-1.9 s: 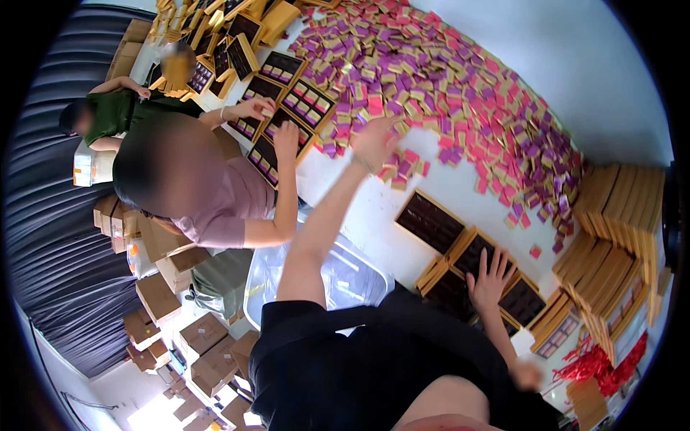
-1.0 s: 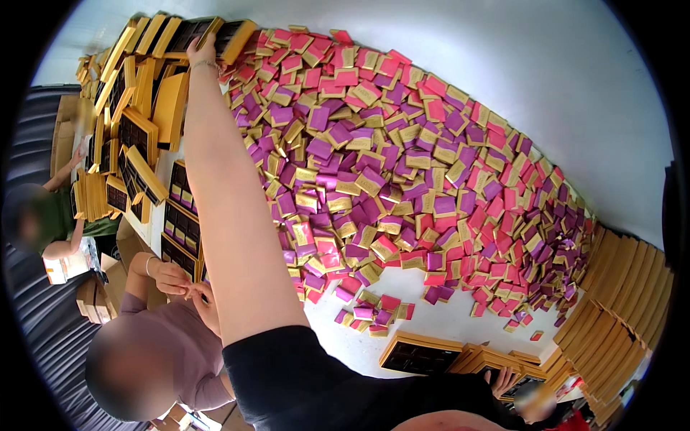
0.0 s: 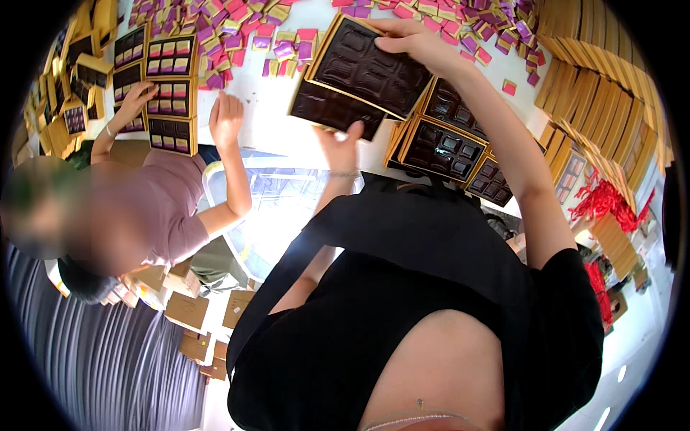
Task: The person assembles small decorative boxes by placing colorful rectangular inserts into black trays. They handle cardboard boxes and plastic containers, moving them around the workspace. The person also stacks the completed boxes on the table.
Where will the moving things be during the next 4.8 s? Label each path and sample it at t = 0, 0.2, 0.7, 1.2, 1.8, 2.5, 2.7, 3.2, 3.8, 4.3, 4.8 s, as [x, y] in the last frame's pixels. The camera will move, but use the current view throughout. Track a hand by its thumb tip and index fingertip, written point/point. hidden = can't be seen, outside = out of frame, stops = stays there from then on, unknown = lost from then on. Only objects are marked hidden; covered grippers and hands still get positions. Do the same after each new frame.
stack of gold boxes with black trays: [367, 65] [369, 100] [378, 81] [380, 77] [386, 84] stops
gold box with black tray: hidden hidden hidden hidden hidden hidden [86, 32] [76, 48] outside outside outside
stack of gold boxes with black trays: hidden hidden hidden hidden hidden outside outside [103, 1] outside outside [465, 116]
stack of gold boxes with black trays: hidden hidden hidden hidden hidden [81, 48] [81, 48] [81, 48] [81, 48] [111, 38] [131, 24]
left hand: [359, 126]/[315, 110] [361, 124]/[349, 107] [348, 77]/[316, 82] [355, 72]/[327, 58] [160, 46]/[130, 67] [125, 8]/[97, 28] [127, 12]/[101, 22] [108, 23]/[97, 27] outside [117, 36]/[117, 54] [137, 38]/[142, 32]
right hand: [374, 46]/[357, 26] [362, 70]/[351, 51] [478, 103]/[490, 84] [520, 152]/[540, 148] [434, 125]/[445, 88] [394, 119]/[399, 84] [395, 119]/[399, 84] [395, 124]/[401, 90] [341, 2]/outside outside outside

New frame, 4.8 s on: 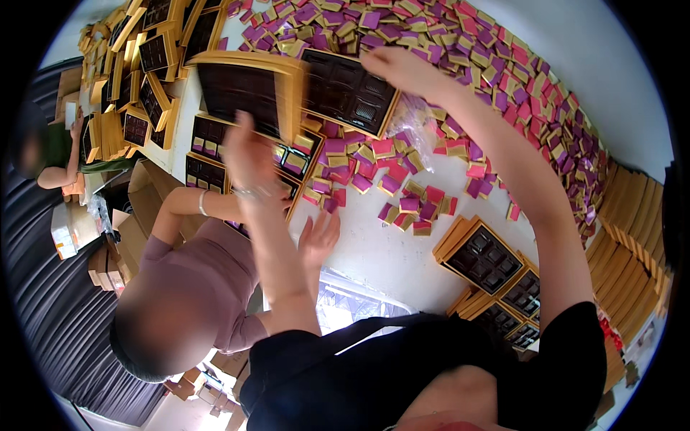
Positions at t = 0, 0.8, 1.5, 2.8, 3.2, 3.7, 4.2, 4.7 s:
gold box with black tray: [347, 92] [484, 256] [484, 256] [484, 256] [486, 256] [465, 265] stops
stack of gold boxes with black trays: [248, 95] [404, 321] [446, 291] [438, 280] [447, 311] stops
clear plastic wrapper: [413, 127] [412, 119] [411, 111] hidden hidden hidden hidden hidden
pink and gold packet: hidden hidden hidden hidden hidden hidden [473, 172] [438, 222]
left hand: [243, 107]/[248, 99] [397, 309]/[389, 290] [419, 308]/[396, 296] [427, 302]/[422, 283] [501, 265]/[524, 226] [516, 198]/[521, 182] [496, 197]/[495, 178] [456, 242]/[457, 235]
right hand: [359, 66]/[364, 59] [407, 308]/[411, 274] [415, 149]/[408, 144] [540, 322]/[534, 311] [567, 283]/[569, 269] [559, 236]/[563, 227] [533, 190]/[538, 176] [539, 204]/[544, 186]

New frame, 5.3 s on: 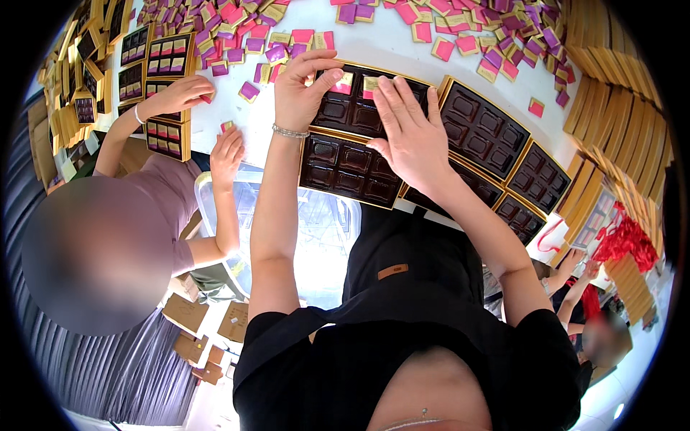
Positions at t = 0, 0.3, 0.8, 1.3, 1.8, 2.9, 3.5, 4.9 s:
pink and gold packet: hidden hidden [419, 16] [406, 95] [395, 83] [410, 99] stops
pink and gold packet: hidden hidden [439, 35] [470, 98] [464, 105] stops
pink and gold packet: hidden hidden hidden hidden hidden hidden [450, 28] [495, 127]
pink and gold packet: hidden hidden hidden hidden hidden [492, 71] [477, 58] [512, 139]
left hand: [341, 74]/[340, 62] [339, 76]/[337, 59] [409, 18]/[413, 7] [408, 84]/[410, 81] [386, 85]/[396, 64] [410, 64]/[410, 40] [442, 34]/[445, 18] [470, 157]/[500, 99]
right hand: [371, 143]/[378, 93] [396, 108]/[407, 79] [435, 48]/[440, 39] [476, 95]/[469, 79] [467, 114]/[473, 99] [493, 80]/[495, 68] [481, 63]/[482, 53] [525, 143]/[540, 122]

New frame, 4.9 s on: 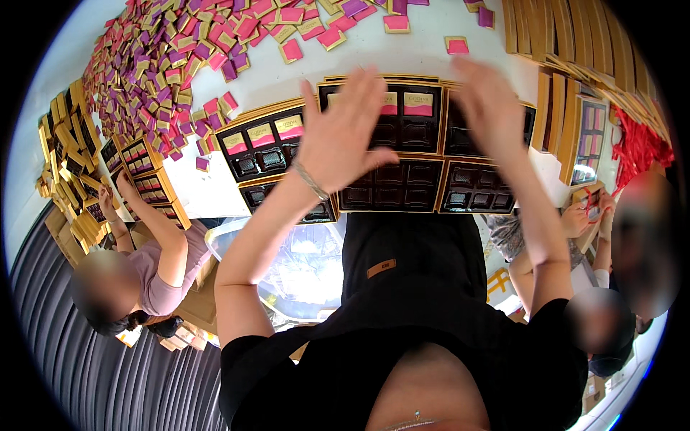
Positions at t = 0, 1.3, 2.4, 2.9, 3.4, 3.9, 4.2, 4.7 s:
pink and gold packet: hidden hidden hidden [356, 21] [523, 116] [514, 115] stops
pink and gold packet: hidden hidden [283, 33] [319, 23] [468, 132] [463, 181] hidden hidden
left hand: [388, 143]/[379, 70] [469, 99]/[491, 90] [286, 27]/[286, 11] [312, 22]/[314, 20] [451, 115]/[459, 104] [452, 174]/[461, 162] [446, 217]/[463, 177] [455, 214]/[469, 174]
right hand: [452, 95]/[456, 62] [498, 109]/[503, 107] [390, 48]/[373, 36] [361, 18]/[360, 13] [528, 110]/[524, 98] [522, 116]/[526, 120] [488, 140]/[512, 112] [492, 98]/[493, 80]

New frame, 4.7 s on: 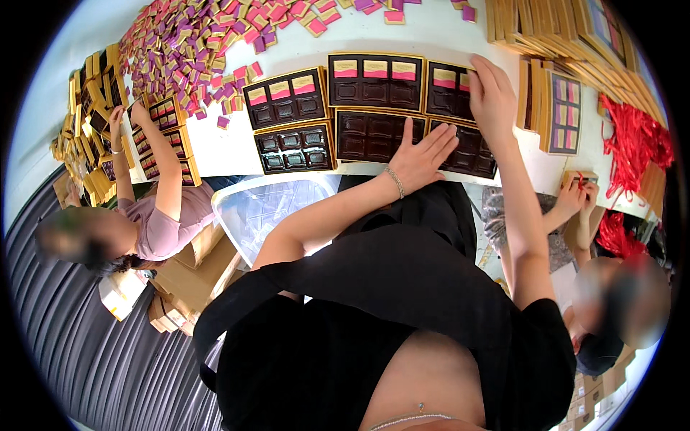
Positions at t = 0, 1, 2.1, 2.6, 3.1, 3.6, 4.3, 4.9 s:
pink and gold packet: hidden [403, 73] [414, 128] stops
pink and gold packet: hidden [492, 104] [471, 138] stops
pink and gold packet: hidden hidden hidden hidden hidden [408, 125] [386, 126] [377, 126]
left hand: [443, 180]/[455, 140] [400, 83]/[398, 65] [404, 157]/[410, 131] [312, 21]/[302, 22] [323, 20]/[304, 17] [401, 106]/[399, 95] [386, 122]/[378, 121] [284, 16]/[279, 11]
right hand: [469, 71]/[469, 56] [498, 107]/[496, 98] [428, 167]/[440, 126] [344, 10]/[329, 2] [336, 6]/outside [499, 147]/[501, 141] [438, 153]/[436, 128] [393, 171]/[386, 133]

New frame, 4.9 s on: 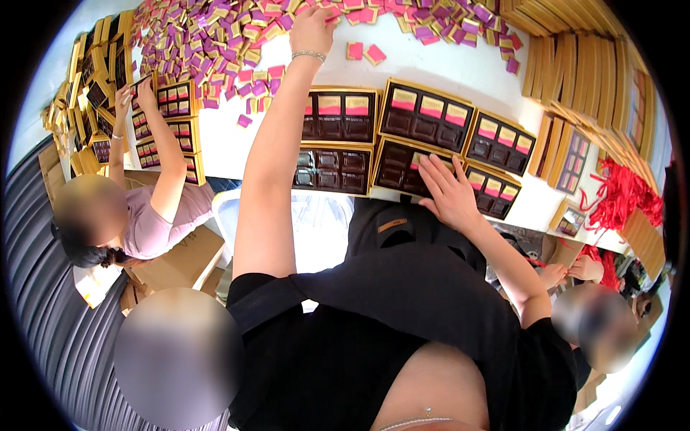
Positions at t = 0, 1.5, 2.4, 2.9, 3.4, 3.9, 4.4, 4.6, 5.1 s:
pink and gold packet: [329, 15] [284, 166] [301, 160] stops
pink and gold packet: hidden [307, 155] [328, 160] stops
pink and gold packet: hidden hidden [384, 44] [355, 148] [354, 154] [353, 162] stops
purple and gold packet: hidden hidden hidden hidden hidden hidden [414, 21] [403, 34] [300, 126]
purple and gold packet: hidden hidden hidden hidden hidden hidden [436, 18] [441, 30] [351, 140]
left hand: [337, 23]/[332, 15] [309, 157]/[299, 151] [285, 129]/[259, 115] [290, 145]/[283, 136] [359, 188]/[336, 149] [391, 67]/[397, 48] [413, 39]/[418, 28] [402, 28]/[401, 21] [296, 124]/[288, 124]
right hand: [422, 203]/[423, 168] [336, 156]/[321, 153] [375, 52]/[379, 37] [356, 147]/[347, 133] [359, 197]/[353, 159] [449, 43]/[449, 24] [443, 40]/[438, 23] [436, 31]/[439, 24] [345, 118]/[348, 114]

